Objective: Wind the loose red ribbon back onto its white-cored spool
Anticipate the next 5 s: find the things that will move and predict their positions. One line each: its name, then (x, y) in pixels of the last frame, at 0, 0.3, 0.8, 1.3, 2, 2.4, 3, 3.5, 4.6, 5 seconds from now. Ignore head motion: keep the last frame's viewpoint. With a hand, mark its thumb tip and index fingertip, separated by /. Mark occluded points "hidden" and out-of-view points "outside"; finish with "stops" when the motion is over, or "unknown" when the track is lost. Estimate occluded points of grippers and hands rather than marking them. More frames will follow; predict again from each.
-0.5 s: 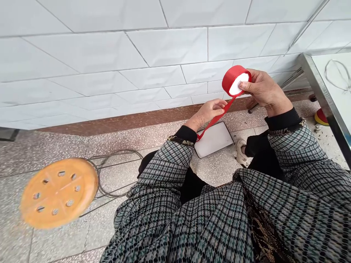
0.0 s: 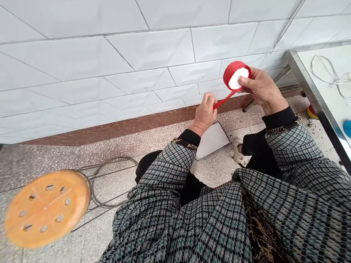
red ribbon spool with white core: (237, 76) (237, 75) (229, 85) (232, 86) (228, 100) (226, 109) (220, 112) (215, 98) (226, 100) (223, 108)
left hand: (216, 109)/(217, 106) (228, 110)/(226, 105) (227, 95)/(229, 104) (227, 105)/(222, 111) (223, 109)/(216, 117) (219, 109)/(214, 116) (223, 106)/(215, 114) (210, 92)/(219, 101) (219, 109)/(216, 113) (217, 114)/(209, 115)
right hand: (232, 77)/(233, 75) (233, 76)/(234, 73) (224, 86)/(225, 85) (228, 89)/(229, 86) (226, 103)/(228, 99) (229, 109)/(227, 106) (221, 109)/(220, 109) (213, 103)/(214, 97) (223, 100)/(226, 99) (227, 107)/(224, 106)

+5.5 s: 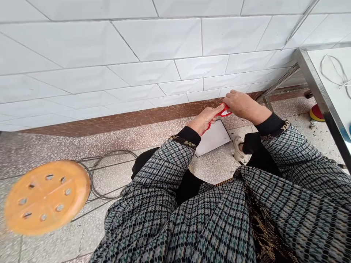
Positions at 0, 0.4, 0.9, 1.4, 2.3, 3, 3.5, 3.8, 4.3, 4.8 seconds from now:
red ribbon spool with white core: (225, 110) (224, 109) (219, 95) (230, 82) (231, 98) (225, 107) (224, 114) (220, 114) (216, 132) (222, 148)
left hand: (227, 101)/(217, 113) (227, 101)/(220, 110) (212, 86)/(220, 96) (225, 102)/(221, 108) (224, 111)/(220, 111) (223, 97)/(219, 110) (228, 105)/(216, 116) (220, 103)/(218, 113) (212, 117)/(217, 133) (223, 129)/(221, 149)
right hand: (227, 106)/(226, 105) (225, 107)/(223, 106) (217, 100)/(218, 97) (228, 84)/(227, 87) (232, 101)/(232, 99) (228, 106)/(228, 103) (227, 111)/(227, 108) (221, 111)/(222, 111) (220, 130)/(201, 124) (221, 143)/(215, 151)

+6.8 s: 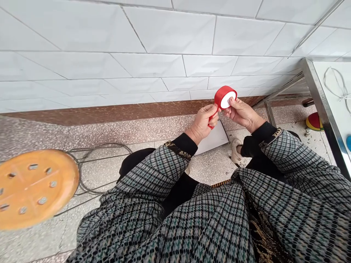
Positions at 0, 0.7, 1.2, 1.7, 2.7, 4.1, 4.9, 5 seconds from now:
left hand: (220, 99)/(216, 112) (214, 93)/(211, 108) (222, 98)/(219, 98) (223, 101)/(218, 104) (220, 101)/(215, 107) (224, 102)/(217, 109) (225, 111)/(223, 101) (225, 113)/(223, 103)
right hand: (226, 97)/(228, 99) (223, 92)/(219, 97) (221, 93)/(217, 95) (220, 96)/(217, 99) (229, 97)/(226, 83) (222, 97)/(222, 99) (221, 104)/(220, 98) (221, 107)/(220, 98)

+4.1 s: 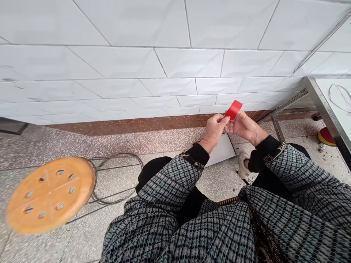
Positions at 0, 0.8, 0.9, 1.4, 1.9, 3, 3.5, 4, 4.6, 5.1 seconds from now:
red ribbon spool with white core: (234, 110) (230, 115) (230, 118) (233, 116) (232, 114) (232, 114) (230, 116) (230, 118) (231, 113) (232, 115)
left hand: (231, 116)/(224, 122) (232, 125)/(230, 115) (232, 126)/(230, 117) (226, 114)/(221, 120) (229, 119)/(226, 123) (231, 122)/(227, 117) (233, 124)/(230, 116) (233, 124)/(230, 118) (231, 118)/(231, 113) (235, 123)/(231, 117)
right hand: (230, 111)/(229, 113) (228, 118)/(228, 113) (228, 120)/(228, 112) (234, 118)/(232, 112) (233, 116)/(231, 116) (228, 116)/(227, 116) (226, 118)/(226, 114) (228, 122)/(231, 117) (227, 115)/(229, 114) (225, 117)/(229, 119)

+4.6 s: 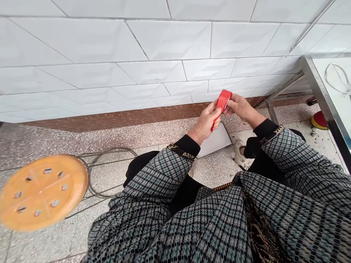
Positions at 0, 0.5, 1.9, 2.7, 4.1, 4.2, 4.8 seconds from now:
left hand: (224, 105)/(224, 99) (229, 110)/(224, 104) (227, 110)/(223, 102) (229, 113)/(222, 107) (223, 109)/(219, 112) (224, 108)/(218, 107) (227, 114)/(225, 105)
right hand: (219, 103)/(222, 101) (218, 105)/(222, 106) (218, 101)/(220, 104) (221, 108)/(223, 106) (220, 102)/(224, 105) (219, 101)/(222, 105) (217, 105)/(221, 110)

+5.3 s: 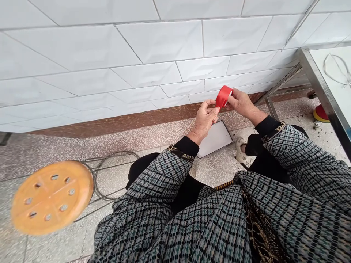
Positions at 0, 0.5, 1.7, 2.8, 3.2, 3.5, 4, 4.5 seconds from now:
red ribbon spool with white core: (224, 96) (225, 95) (220, 102) (222, 100) (219, 99) (220, 102) (220, 105) (214, 121)
left hand: (221, 107)/(218, 105) (223, 103)/(218, 111) (222, 108)/(220, 105) (221, 108)/(214, 111) (220, 108)/(214, 114) (221, 109)/(212, 113) (224, 115)/(219, 106) (219, 131)/(212, 124)
right hand: (222, 98)/(225, 98) (222, 97)/(223, 99) (216, 106)/(219, 103) (216, 104)/(219, 106) (216, 103)/(216, 103) (215, 107)/(218, 107) (215, 110)/(218, 113) (215, 122)/(216, 123)

